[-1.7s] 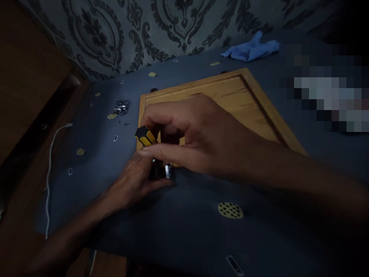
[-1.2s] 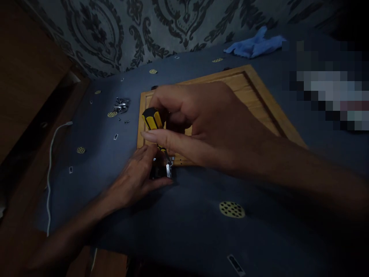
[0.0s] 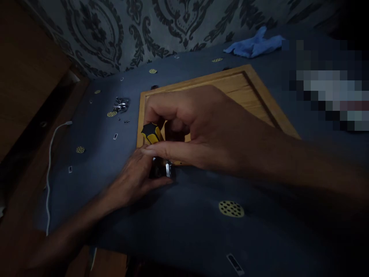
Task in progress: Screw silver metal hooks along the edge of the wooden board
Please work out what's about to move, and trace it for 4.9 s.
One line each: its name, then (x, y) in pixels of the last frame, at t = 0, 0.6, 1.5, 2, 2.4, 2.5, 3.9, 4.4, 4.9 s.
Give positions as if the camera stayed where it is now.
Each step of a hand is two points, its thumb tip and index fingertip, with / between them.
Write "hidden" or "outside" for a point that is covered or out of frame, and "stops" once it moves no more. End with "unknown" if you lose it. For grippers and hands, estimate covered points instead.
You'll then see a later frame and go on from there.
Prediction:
yellow and black screwdriver: (153, 135) (154, 137) (154, 132) (155, 131) (153, 134) (153, 133) (158, 129) (157, 134) (156, 139)
right hand: (145, 148)/(155, 144) (144, 152)/(150, 145) (136, 142)/(157, 137) (137, 143)/(159, 136) (135, 146)/(160, 139) (136, 148)/(159, 141) (136, 136)/(154, 133) (135, 146)/(154, 141) (149, 149)/(140, 147)

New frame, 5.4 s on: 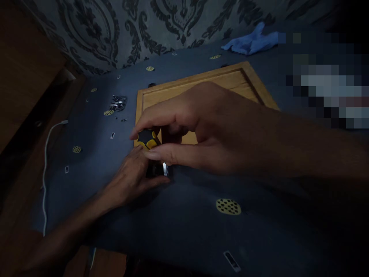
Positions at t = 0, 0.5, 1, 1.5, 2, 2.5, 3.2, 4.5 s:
yellow and black screwdriver: (149, 140) (153, 119) (151, 127) (149, 131) (152, 150) (155, 125) (154, 130) (154, 124)
left hand: (170, 175)/(162, 161) (170, 174)/(163, 152) (170, 175)/(165, 151) (168, 174)/(161, 157) (168, 173)/(153, 170) (170, 174)/(164, 161) (167, 174)/(161, 156) (169, 174)/(162, 155)
right hand: (140, 154)/(140, 152) (124, 128)/(158, 125) (128, 139)/(162, 134) (135, 138)/(154, 139) (152, 156)/(146, 164) (118, 141)/(150, 134) (130, 148)/(162, 138) (127, 133)/(155, 132)

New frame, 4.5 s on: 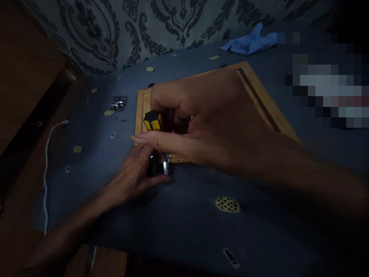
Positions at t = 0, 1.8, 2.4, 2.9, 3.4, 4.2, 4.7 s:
yellow and black screwdriver: (154, 123) hidden (146, 140) (171, 119) (167, 124) (169, 124) (166, 130)

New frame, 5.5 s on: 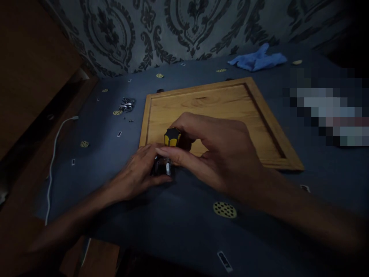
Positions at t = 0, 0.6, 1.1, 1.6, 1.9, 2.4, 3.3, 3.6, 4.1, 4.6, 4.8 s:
yellow and black screwdriver: (172, 140) (179, 130) (174, 135) (170, 148) (178, 136) (180, 133) (165, 143) (168, 141) (168, 148) (189, 122) (181, 129)
right hand: (157, 148)/(172, 148) (167, 133)/(174, 136) (163, 140)/(171, 143) (155, 157)/(178, 158) (158, 139)/(181, 144) (162, 136)/(183, 143) (164, 149)/(177, 159) (163, 146)/(177, 151) (160, 151)/(173, 157) (171, 125)/(180, 131) (171, 134)/(184, 141)

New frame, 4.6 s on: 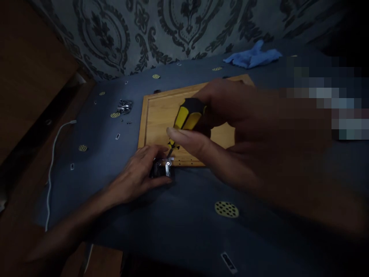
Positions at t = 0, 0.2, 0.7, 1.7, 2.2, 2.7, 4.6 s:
yellow and black screwdriver: (184, 122) (177, 129) (173, 133) (167, 140) (165, 147) (189, 122) (193, 120)
left hand: (171, 176)/(169, 155) (171, 177)/(169, 155) (173, 176)/(168, 158) (172, 174)/(167, 160) (174, 174)/(165, 167) (173, 175)/(170, 155) (173, 177)/(170, 154)
right hand: (166, 125)/(176, 131) (167, 135)/(181, 141) (163, 138)/(176, 144) (159, 148)/(173, 150) (154, 154)/(168, 156) (158, 128)/(177, 137) (160, 129)/(183, 141)

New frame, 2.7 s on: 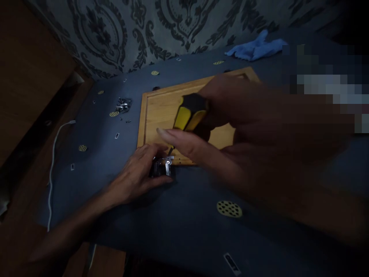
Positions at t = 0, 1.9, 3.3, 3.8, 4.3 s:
yellow and black screwdriver: (187, 119) (191, 116) (169, 141) (186, 109) (200, 90)
right hand: (154, 126)/(175, 135) (156, 127)/(181, 139) (156, 148)/(171, 156) (167, 110)/(185, 127) (182, 85)/(195, 95)

